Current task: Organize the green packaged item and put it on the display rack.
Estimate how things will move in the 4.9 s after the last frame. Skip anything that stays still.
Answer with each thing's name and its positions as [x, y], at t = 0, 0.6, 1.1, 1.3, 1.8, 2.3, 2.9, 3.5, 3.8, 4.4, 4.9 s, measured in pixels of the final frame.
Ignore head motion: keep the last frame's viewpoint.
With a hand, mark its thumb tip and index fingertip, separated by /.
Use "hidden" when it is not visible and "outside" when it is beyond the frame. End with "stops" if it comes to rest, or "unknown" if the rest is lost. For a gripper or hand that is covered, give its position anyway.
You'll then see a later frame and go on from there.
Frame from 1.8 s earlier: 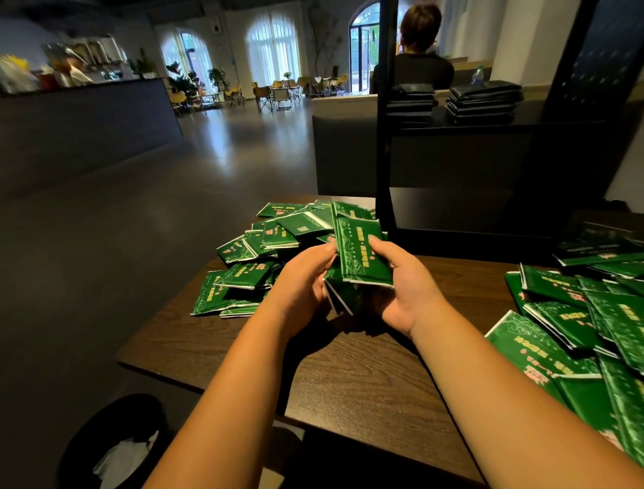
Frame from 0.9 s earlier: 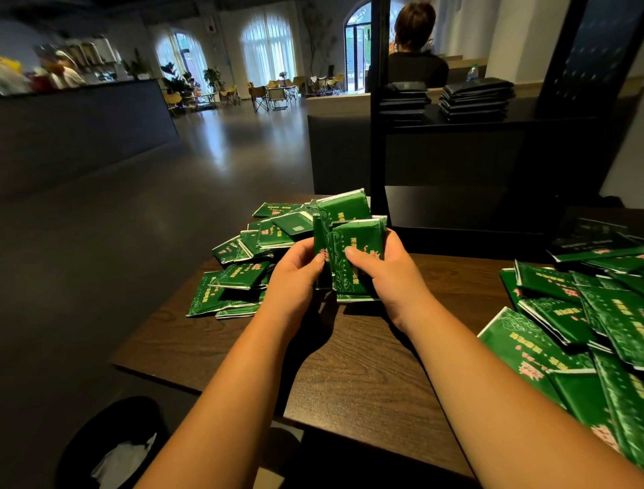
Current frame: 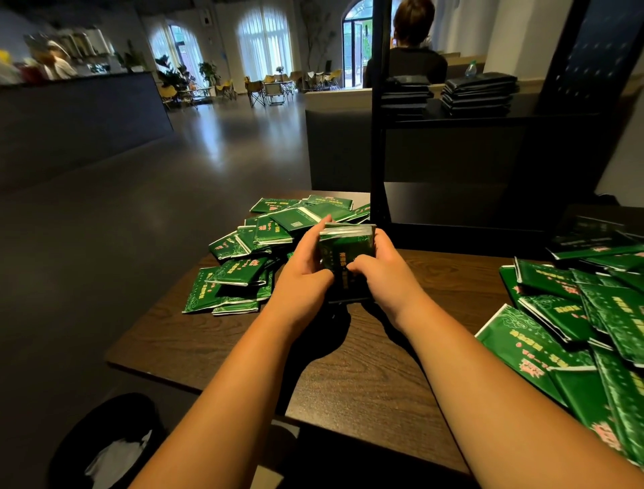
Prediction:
stack of green packets: [347, 260] [357, 239] [476, 187] [532, 141] [538, 110] [543, 108] [536, 106] [538, 97] stops
left hand: [327, 284]/[331, 224] [360, 289]/[353, 223] [489, 218]/[499, 160] [522, 179]/[523, 124] [536, 126]/[527, 100] [539, 133]/[526, 88] [555, 143]/[527, 83] [551, 151]/[536, 94] [468, 170]/[464, 151] [276, 242]/[271, 217] [279, 244]/[277, 231]
right hand: [352, 268]/[348, 238] [364, 244]/[364, 227] [495, 200]/[491, 179] [557, 149]/[552, 138] [592, 80]/[576, 109] [559, 113]/[576, 115] [572, 105]/[582, 140] [584, 118]/[582, 137] [539, 134]/[530, 163] [344, 227]/[334, 228] [307, 243]/[303, 234]

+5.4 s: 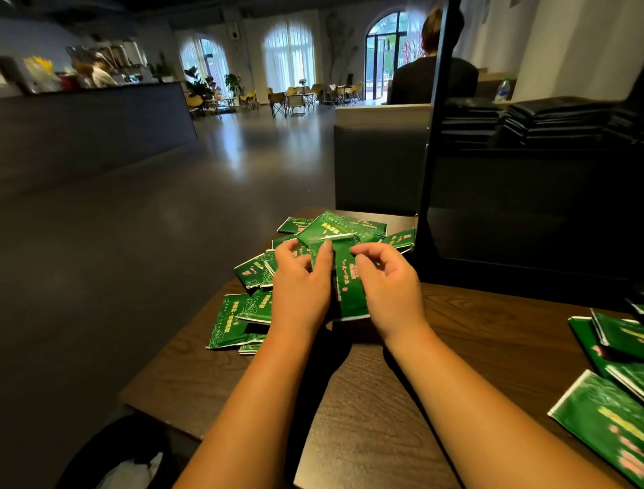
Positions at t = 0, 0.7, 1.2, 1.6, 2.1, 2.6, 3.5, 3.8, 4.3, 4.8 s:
stack of green packets: [340, 270] [336, 275] [338, 281] [358, 278] [361, 274] [358, 267] [353, 280] [349, 282] [338, 292] [345, 288]
left hand: [326, 243]/[302, 241] [324, 249]/[320, 249] [293, 286]/[279, 252] [303, 294]/[299, 270] [303, 283]/[304, 259] [324, 253]/[307, 243] [322, 268]/[327, 232] [317, 271]/[329, 247] [309, 314]/[289, 269] [299, 317]/[295, 289]
right hand: [361, 261]/[355, 250] [343, 268]/[347, 263] [339, 273]/[359, 250] [362, 268]/[368, 283] [365, 264]/[375, 279] [363, 260]/[357, 248] [343, 277]/[351, 245] [339, 282]/[349, 252] [331, 291]/[339, 269] [338, 285]/[348, 269]

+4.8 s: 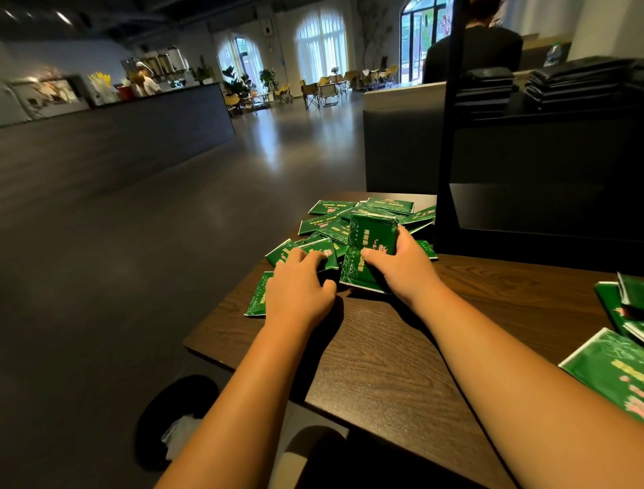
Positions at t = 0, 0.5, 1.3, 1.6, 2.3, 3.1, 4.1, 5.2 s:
stack of green packets: [369, 252] [395, 235] [389, 230] [385, 235] [376, 248] [378, 248] [483, 264] [494, 188]
left hand: [328, 279]/[324, 256] [296, 237]/[303, 228] [348, 231]/[345, 235] [350, 237]/[346, 232] [362, 265]/[349, 223] [379, 276]/[366, 235] [466, 288]/[484, 221] [498, 240]/[494, 220]
right hand: [362, 249]/[372, 236] [389, 231]/[392, 226] [389, 226]/[387, 219] [388, 233]/[384, 226] [386, 252]/[378, 223] [383, 266]/[375, 242] [489, 283]/[487, 251] [508, 185]/[519, 204]

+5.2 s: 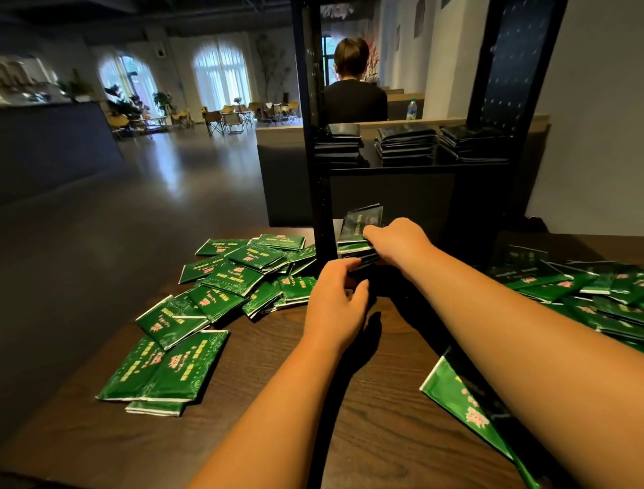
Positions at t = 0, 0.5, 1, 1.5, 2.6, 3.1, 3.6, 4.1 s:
stack of green packets: [359, 232] [349, 230] [345, 229] stops
stack of green packets: [166, 368] [166, 368] [166, 368] [166, 368] [166, 368] [166, 368] [184, 395] [201, 362]
left hand: [365, 280]/[361, 261] [351, 285]/[353, 262] [350, 290]/[334, 258] [350, 289]/[340, 263] [238, 311]/[254, 294] [176, 374]/[186, 342] [210, 403]/[192, 351] [198, 403]/[192, 350]
right hand: [369, 229]/[379, 246] [364, 229]/[367, 242] [357, 222]/[362, 235] [366, 225]/[363, 236] [310, 263]/[288, 265] [246, 356]/[202, 330] [244, 358]/[209, 343] [235, 333]/[224, 335]

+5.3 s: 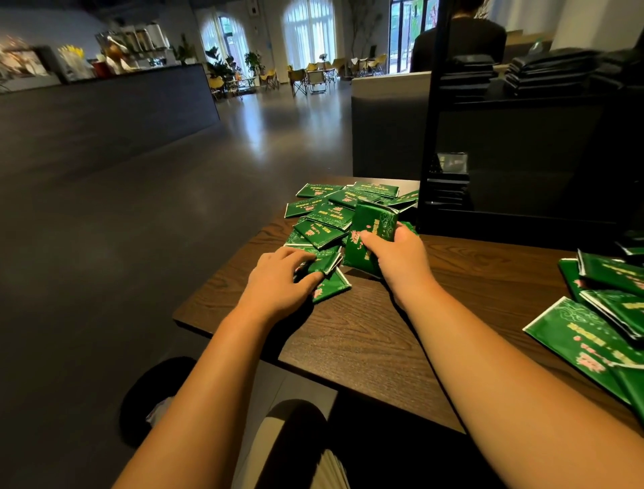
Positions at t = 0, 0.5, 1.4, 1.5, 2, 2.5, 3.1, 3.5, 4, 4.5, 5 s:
stack of green packets: [369, 238] [348, 240] [369, 242] [349, 246] [374, 224] [384, 216] [371, 220] [366, 227] [372, 225] [408, 218] [420, 201]
left hand: [321, 273]/[313, 256] [297, 214]/[315, 232] [325, 244]/[315, 240] [333, 234]/[325, 226] [330, 252]/[327, 214] [328, 224]/[336, 207] [368, 223]/[356, 206] [343, 243]/[339, 214] [352, 261]/[368, 212] [363, 258]/[352, 229] [334, 222]/[340, 195]
right hand: [357, 231]/[367, 230] [338, 235]/[342, 232] [368, 237]/[387, 216] [353, 246]/[362, 230] [365, 231]/[380, 213] [385, 226]/[391, 218] [382, 218]/[384, 201] [368, 231]/[381, 207] [360, 245]/[369, 215] [399, 222]/[417, 211] [407, 212]/[429, 195]

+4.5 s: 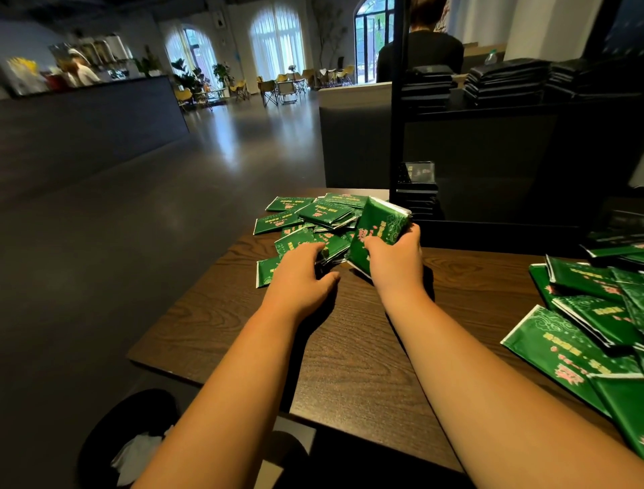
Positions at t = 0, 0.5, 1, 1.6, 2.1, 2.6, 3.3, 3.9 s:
stack of green packets: [377, 236] [388, 217] [339, 247] [340, 244] [348, 251] [371, 251] [489, 193] [472, 191]
left hand: [337, 275]/[323, 245] [302, 240]/[307, 211] [324, 234]/[299, 219] [333, 274]/[323, 215] [342, 283]/[343, 237] [373, 296]/[353, 217] [470, 224]/[454, 193] [458, 221]/[441, 195]
right hand: [370, 236]/[388, 224] [378, 226]/[399, 207] [323, 253]/[350, 219] [340, 260]/[344, 220] [345, 248]/[360, 229] [363, 245]/[374, 231] [489, 184]/[499, 198] [479, 173]/[488, 187]

